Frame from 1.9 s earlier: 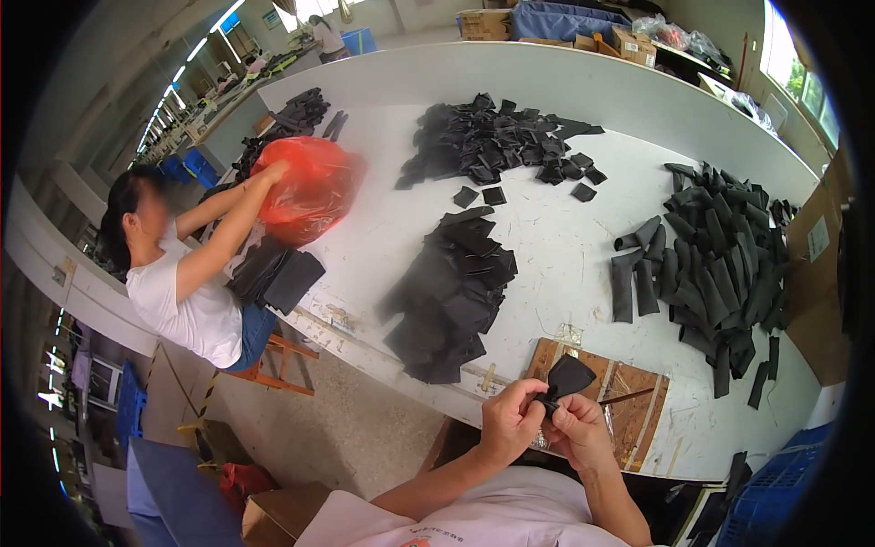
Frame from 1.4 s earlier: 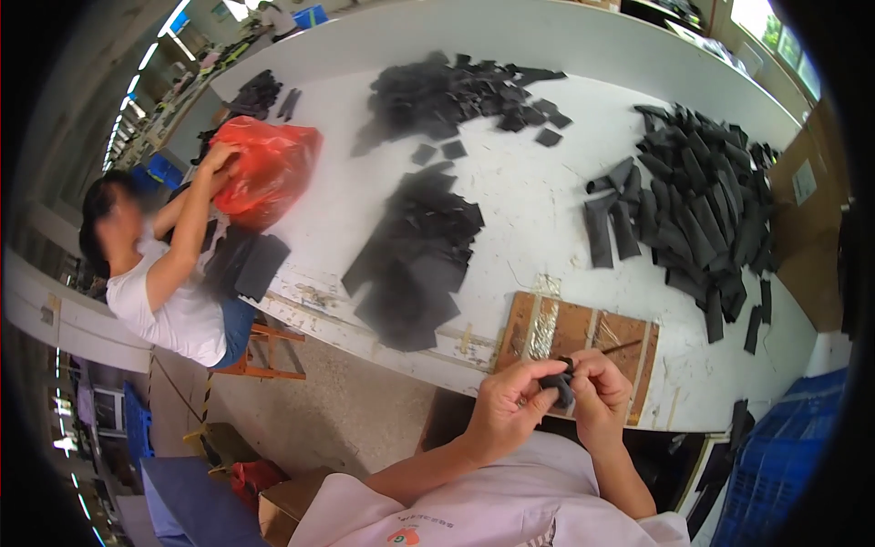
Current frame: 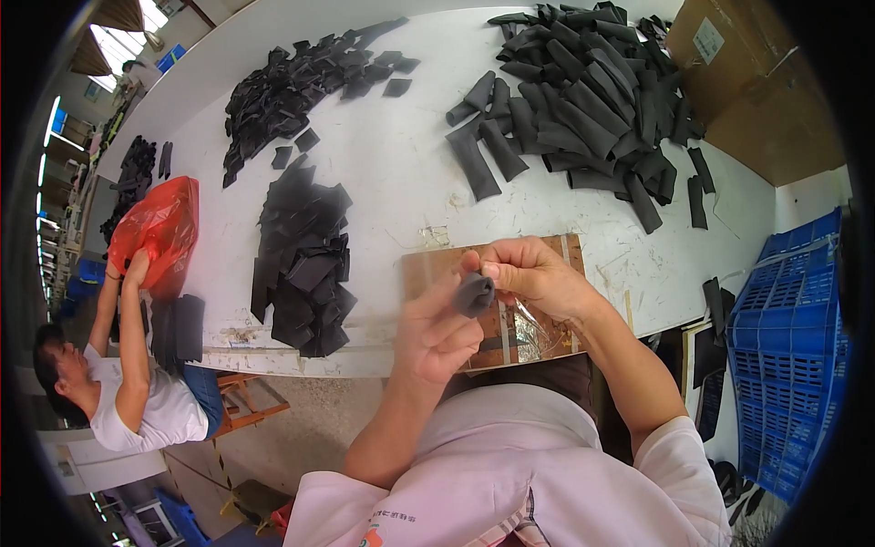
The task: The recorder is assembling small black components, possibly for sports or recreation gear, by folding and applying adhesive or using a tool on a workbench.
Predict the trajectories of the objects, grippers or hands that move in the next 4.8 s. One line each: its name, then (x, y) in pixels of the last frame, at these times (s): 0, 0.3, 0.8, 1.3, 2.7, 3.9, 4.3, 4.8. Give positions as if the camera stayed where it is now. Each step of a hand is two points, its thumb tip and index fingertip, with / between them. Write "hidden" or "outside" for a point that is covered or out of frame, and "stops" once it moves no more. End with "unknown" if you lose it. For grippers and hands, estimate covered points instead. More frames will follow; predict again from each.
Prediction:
black fabric sleeve: (474, 294) (498, 300) (479, 296) (502, 307) (555, 220) stops
small stack of flat black fabric pieces: hidden hidden hidden hidden (327, 266) (430, 251) stops
left hand: (447, 280)/(478, 255) (472, 289)/(472, 260) (501, 296)/(494, 277) (520, 312)/(516, 287) (397, 241)/(382, 228) (428, 287)/(410, 260) (434, 300)/(431, 282) (415, 287)/(415, 282)
right hand: (481, 268)/(485, 289) (502, 267)/(501, 282) (498, 314)/(509, 300) (508, 311)/(505, 301) (556, 192)/(541, 211) (524, 276)/(529, 278) stops

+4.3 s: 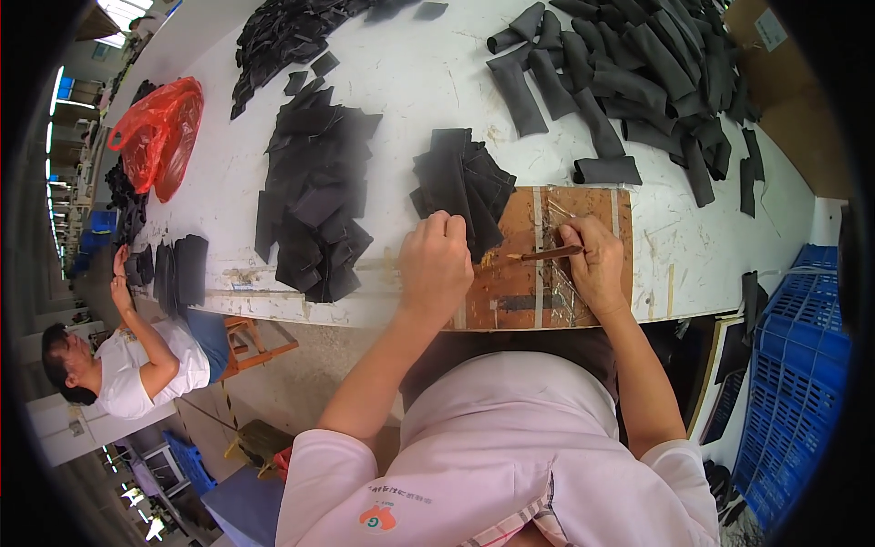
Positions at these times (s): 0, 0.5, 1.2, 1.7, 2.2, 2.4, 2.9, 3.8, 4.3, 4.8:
black fabric sleeve: hidden hidden (461, 245) (510, 246) (525, 322) (517, 318) (532, 395) (541, 238) (512, 233) (524, 259)
left hand: (461, 246)/(458, 225) (440, 230)/(440, 224) (473, 288)/(462, 267) (486, 293)/(481, 272) (514, 330)/(522, 290) (501, 308)/(505, 291) (538, 405)/(568, 344) (505, 237)/(541, 191) (474, 230)/(494, 198) (509, 261)/(501, 228)
right hand: (565, 228)/(569, 232) (568, 230)/(571, 233) (512, 290)/(510, 278) (523, 289)/(525, 296) (543, 324)/(554, 319) (527, 315)/(544, 314) (554, 335)/(550, 337) (570, 207)/(572, 238) (538, 209)/(542, 245) (533, 227)/(537, 250)

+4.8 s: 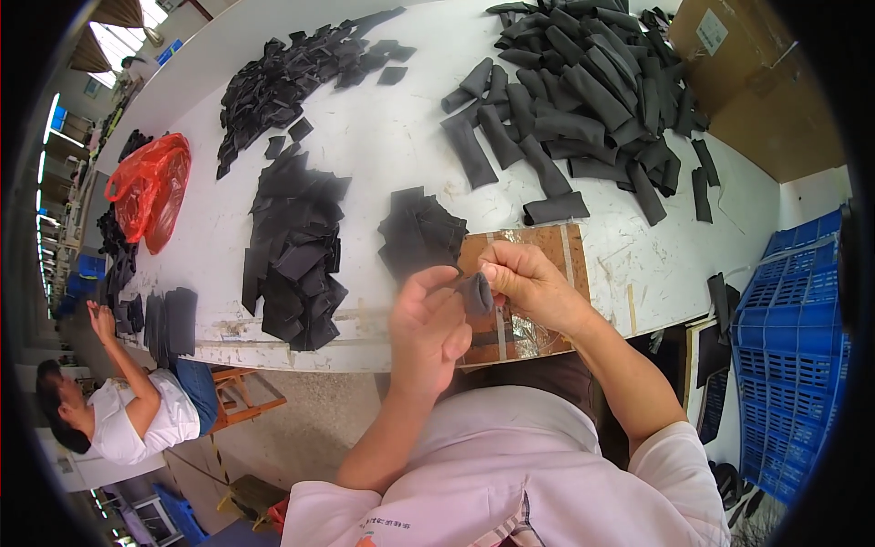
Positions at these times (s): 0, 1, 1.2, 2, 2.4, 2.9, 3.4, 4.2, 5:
black fabric sleeve: (474, 294) (503, 275) (511, 278) (468, 291) (615, 69) hidden hidden hidden hidden
black fabric sleeve: hidden hidden hidden hidden hidden (408, 259) (457, 357) (475, 354) (466, 320)
left hand: (459, 296)/(452, 269) (525, 279)/(514, 274) (524, 285)/(512, 279) (409, 274)/(428, 273) (425, 287)/(416, 262) (404, 306)/(398, 296) (443, 390)/(436, 373) (452, 356)/(452, 353) (465, 352)/(457, 344)
right hand: (479, 265)/(488, 286) (491, 299)/(497, 287) (485, 305)/(489, 292) (476, 308)/(506, 299) (580, 125)/(538, 166) (490, 317)/(477, 335) (464, 342)/(469, 341) (493, 367)/(486, 348) (486, 357)/(477, 337)

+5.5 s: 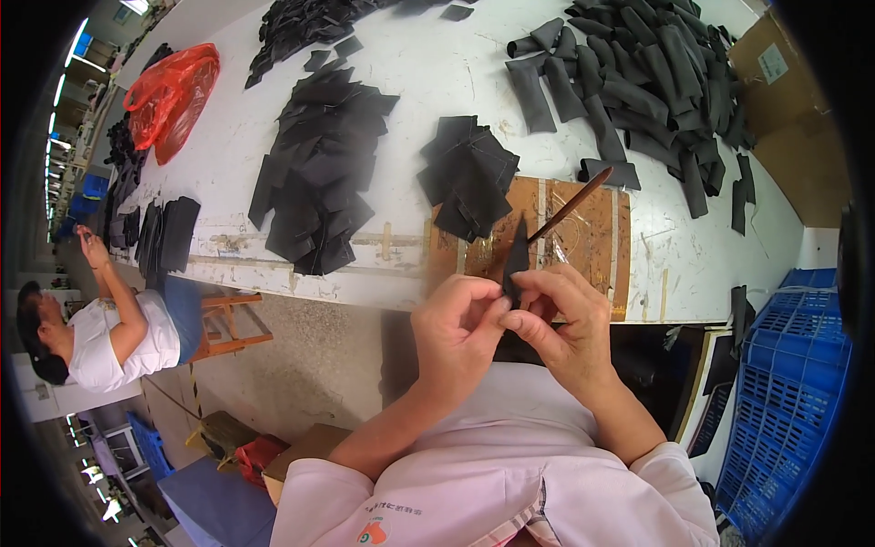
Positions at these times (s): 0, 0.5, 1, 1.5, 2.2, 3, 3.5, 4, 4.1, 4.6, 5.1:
black fabric sleeve: (515, 264) (494, 268) (497, 254) (520, 287) (505, 350) (513, 289) (509, 294) (481, 270) (465, 265) (486, 262) (519, 316)
left hand: (497, 297)/(496, 294) (479, 305)/(473, 276) (461, 284)/(465, 268) (480, 305)/(483, 271) (495, 343)/(475, 330) (497, 323)/(486, 309) (481, 314)/(478, 306) (472, 306)/(470, 294) (470, 303)/(462, 292) (461, 292)/(456, 270) (520, 348)/(511, 299)
right hand: (521, 305)/(527, 280) (504, 295)/(505, 289) (491, 292)/(495, 293) (527, 295)/(535, 283) (523, 332)/(534, 324) (498, 335)/(512, 306) (513, 311)/(514, 298) (501, 309)/(504, 299) (502, 300)/(508, 290) (490, 295)/(494, 308) (534, 313)/(539, 313)

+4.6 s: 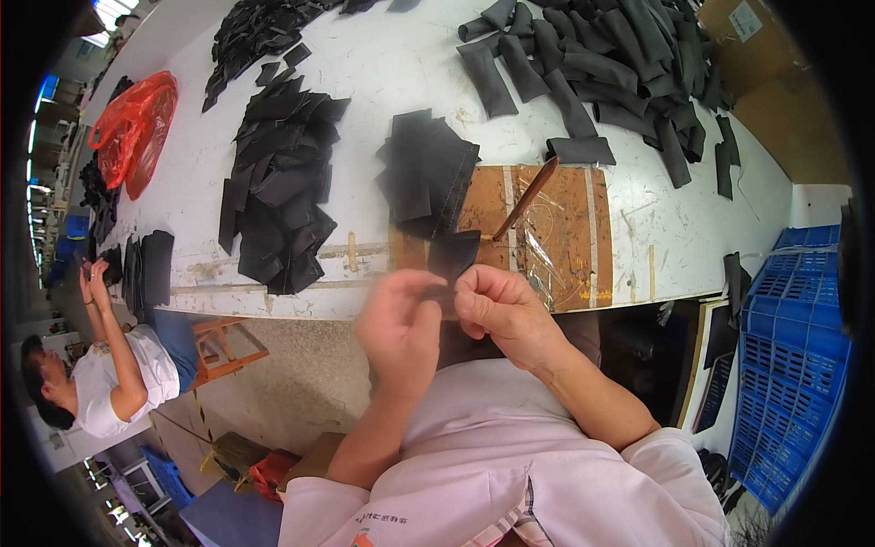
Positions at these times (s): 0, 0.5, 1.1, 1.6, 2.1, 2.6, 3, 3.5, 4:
black fabric sleeve: (451, 264) (487, 321) (520, 337) (508, 231) (516, 172) (524, 213) (534, 213) (522, 216) (513, 216)
left hand: (431, 297)/(422, 276) (493, 354)/(477, 304) (491, 328)/(504, 237) (469, 209)/(497, 175) (459, 150)/(496, 108) (477, 195)/(502, 148) (510, 209)/(508, 172) (480, 209)/(488, 179) (479, 212)/(483, 183)
right hand: (458, 298)/(465, 311) (503, 316)/(509, 316) (542, 279)/(545, 291) (536, 194)/(535, 223) (557, 122)/(551, 169) (557, 156)/(535, 191) (545, 157)/(525, 189) (522, 181)/(524, 209) (520, 180)/(517, 210)

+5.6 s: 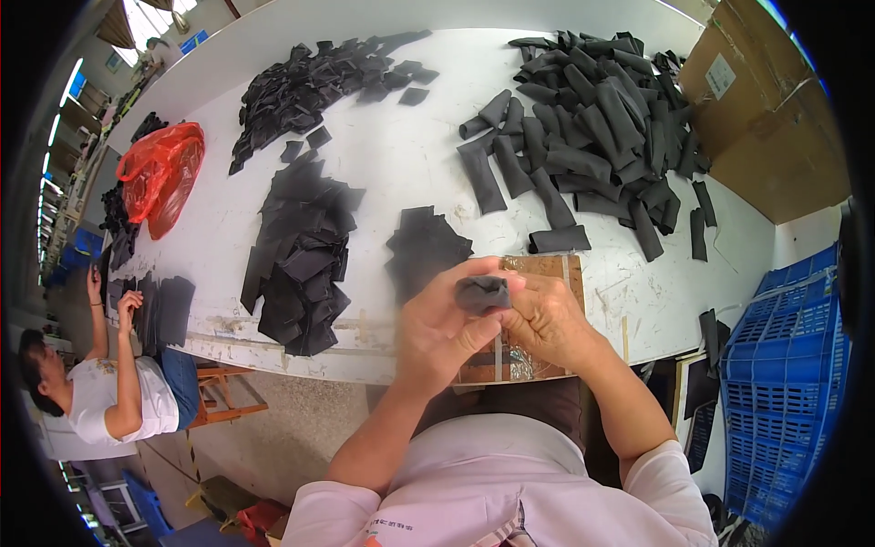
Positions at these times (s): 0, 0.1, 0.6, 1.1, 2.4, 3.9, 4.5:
black fabric sleeve: (481, 294) (489, 290) (509, 291) (500, 295) (478, 298) hidden hidden
black fabric sleeve: hidden hidden hidden hidden hidden (432, 324) (472, 333)
left hand: (492, 302)/(506, 288) (512, 301)/(521, 275) (530, 307)/(531, 309) (519, 303)/(515, 279) (440, 284)/(455, 278) (445, 349)/(432, 335) (443, 360)/(440, 337)
right hand: (494, 319)/(491, 297) (496, 316)/(498, 300) (493, 318)/(493, 301) (490, 317)/(499, 313) (485, 333)/(512, 326) (475, 345)/(474, 336) (474, 357)/(477, 369)

